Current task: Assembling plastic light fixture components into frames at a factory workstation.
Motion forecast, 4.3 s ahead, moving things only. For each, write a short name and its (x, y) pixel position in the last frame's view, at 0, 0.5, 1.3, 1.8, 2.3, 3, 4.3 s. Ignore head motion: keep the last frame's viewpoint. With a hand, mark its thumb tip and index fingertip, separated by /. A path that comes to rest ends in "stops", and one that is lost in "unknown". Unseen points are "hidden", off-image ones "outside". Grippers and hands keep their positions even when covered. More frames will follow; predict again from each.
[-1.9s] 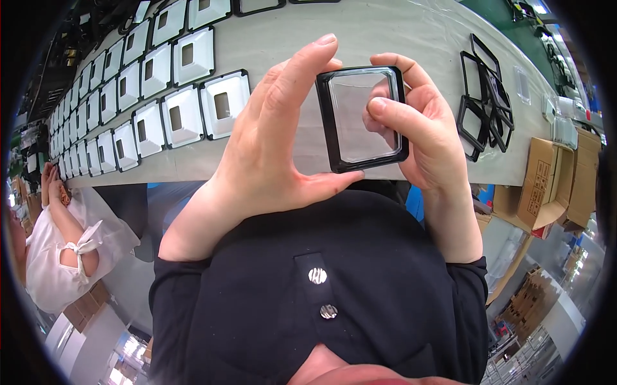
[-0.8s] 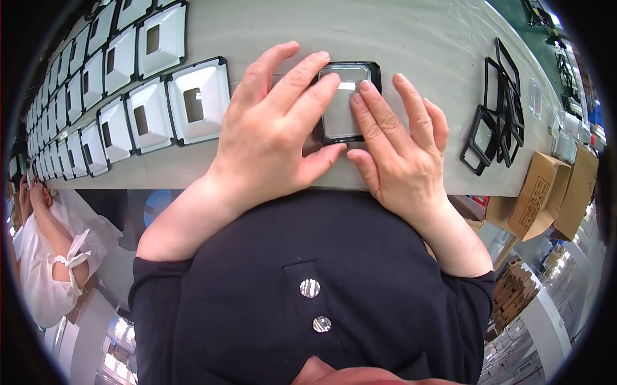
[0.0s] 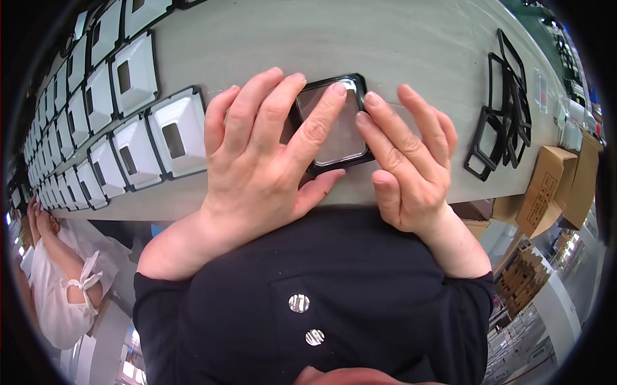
black plastic frame: (333, 123) (327, 121) (321, 124) (402, 2) outside stops
black plastic frame: (511, 55) (511, 55) (511, 55) (511, 55) (511, 55) (509, 51) (358, 164)
clear plastic lens: (333, 123) (327, 120) (320, 124) (403, 4) outside stops
clear plastic lens: hidden hidden hidden hidden hidden (529, 80) (361, 148)
left hand: (319, 164)/(334, 91) (326, 162)/(325, 90) (309, 165)/(300, 116) (293, 161)/(304, 130) (281, 155)/(308, 132) (484, 53)/(486, 44) (337, 196)/(302, 74)
right hand: (364, 168)/(361, 122) (351, 159)/(346, 117) (342, 162)/(343, 125) (410, 50)/(393, 16) (539, 58)/(545, 56) (530, 81)/(539, 80) (375, 143)/(375, 61)

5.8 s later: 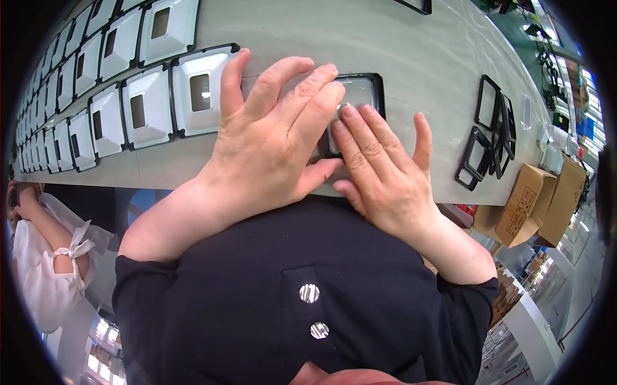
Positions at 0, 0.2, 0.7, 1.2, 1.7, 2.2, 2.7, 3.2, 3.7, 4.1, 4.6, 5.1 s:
black plastic frame: (352, 116) (353, 110) (327, 51) (253, 9) (259, 10) stops
black plastic frame: hidden hidden hidden hidden hidden (497, 109) (462, 106) (410, 105) (425, 108) (413, 212) (410, 211) (395, 232)
clear plastic lens: (352, 114) (353, 107) (327, 51) (253, 9) (259, 10) stops
clear plastic lens: hidden hidden hidden hidden hidden (518, 99) (528, 110) (541, 104) (500, 152) (434, 207) (404, 184) (394, 232)
left hand: (318, 153)/(334, 93) (320, 147)/(331, 93) (276, 123)/(257, 61) (219, 132)/(217, 83) (406, 121)/(451, 97) (493, 124)/(484, 96) (454, 118)/(459, 86) (411, 115)/(433, 70) (425, 120)/(422, 60) (378, 220)/(407, 117) (363, 216)/(421, 120) (346, 244)/(381, 129)
right hand: (335, 178)/(342, 126) (320, 181)/(344, 123) (339, 92)/(324, 58) (305, 18)/outside (511, 96)/(519, 92) (514, 101)/(518, 95) (531, 115)/(534, 109) (538, 106)/(542, 106) (503, 155)/(508, 146) (449, 190)/(456, 191) (412, 170)/(414, 84) (387, 199)/(402, 99)

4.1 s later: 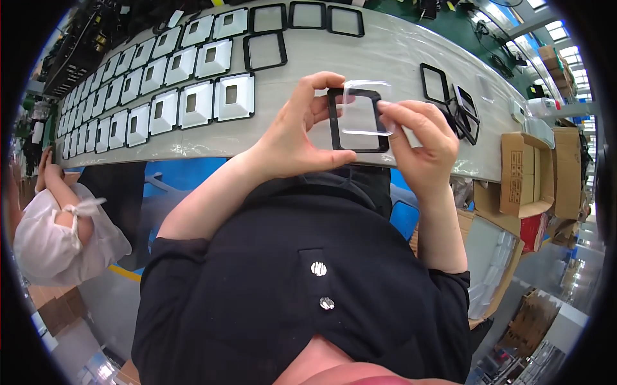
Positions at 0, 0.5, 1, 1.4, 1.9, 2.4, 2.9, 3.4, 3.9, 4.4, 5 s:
black plastic frame: (359, 120) (346, 105) (331, 104) (328, 105) (324, 110) (335, 85) (304, 47) stops
black plastic frame: (435, 84) (435, 84) (435, 84) (435, 84) (435, 84) (435, 84) (435, 84) (432, 84) (354, 100) (315, 106) (307, 119)
clear plastic lens: (367, 108) (343, 100) (331, 104) (328, 105) (324, 110) (335, 85) (304, 47) stops
clear plastic lens: hidden hidden hidden hidden hidden hidden hidden (481, 88) (458, 94) (314, 105) (301, 116)
left hand: (351, 157)/(341, 77) (338, 154)/(323, 54) (325, 167)/(300, 52) (321, 154)/(303, 60) (310, 146)/(320, 99) (319, 142)/(327, 102) (297, 123)/(309, 105) (415, 93)/(420, 75) (341, 122)/(340, 95) (309, 141)/(294, 61) (301, 163)/(283, 65)
right hand: (394, 119)/(387, 105) (348, 96)/(347, 67) (336, 112)/(338, 72) (329, 110)/(346, 67) (326, 155)/(329, 123) (343, 119)/(337, 92) (454, 50)/(458, 44) (481, 91)/(489, 86) (466, 89)/(465, 86) (338, 108)/(346, 76) (321, 122)/(328, 84)

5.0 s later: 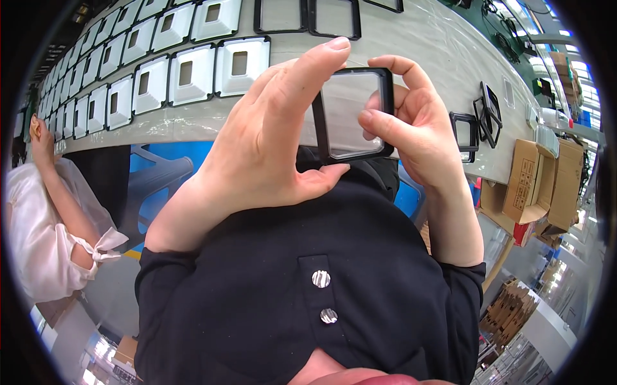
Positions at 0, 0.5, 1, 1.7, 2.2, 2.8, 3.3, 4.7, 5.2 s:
black plastic frame: (354, 115) (337, 92) (297, 53) stops
black plastic frame: (464, 132) (464, 132) (464, 132) (453, 126) (460, 75) (391, 117) (405, 99) (385, 111) (377, 107)
clear plastic lens: (353, 114) (337, 92) (296, 53) stops
clear plastic lens: hidden hidden hidden (503, 88) (451, 107) (398, 80) (437, 101) (386, 111) (378, 106)
left hand: (327, 157)/(339, 39) (322, 123)/(337, 51) (290, 85)/(301, 44) (439, 136)/(436, 128) (454, 104)/(453, 98) (369, 148)/(425, 38) (376, 159)/outside (371, 141)/(383, 50) (353, 141)/(368, 96)
right hand: (363, 114)/(369, 65) (348, 133)/(344, 99) (492, 59)/(493, 48) (512, 91)/(512, 90) (483, 98)/(478, 85) (416, 87)/(406, 71) (454, 101)/(451, 85) (391, 107)/(419, 68) (381, 144)/(380, 111)

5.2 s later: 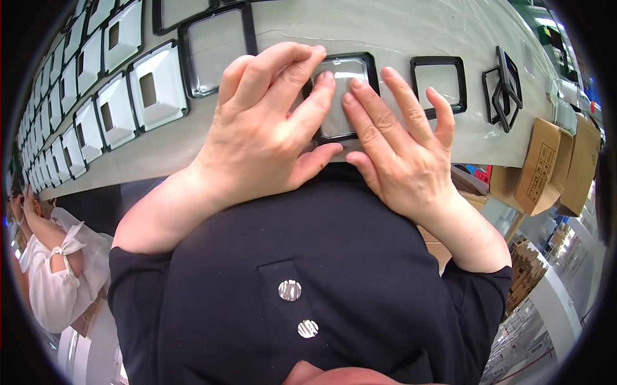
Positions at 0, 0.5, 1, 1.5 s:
black plastic frame: (342, 97) (342, 94) (344, 91) outside
clear plastic lens: (342, 97) (342, 94) (344, 91) outside
left hand: (318, 141)/(329, 81) (317, 141)/(327, 75) (332, 135)/(330, 74) (298, 116)/(322, 75)
right hand: (353, 146)/(352, 97) (354, 160)/(354, 102) (369, 136)/(358, 89) outside

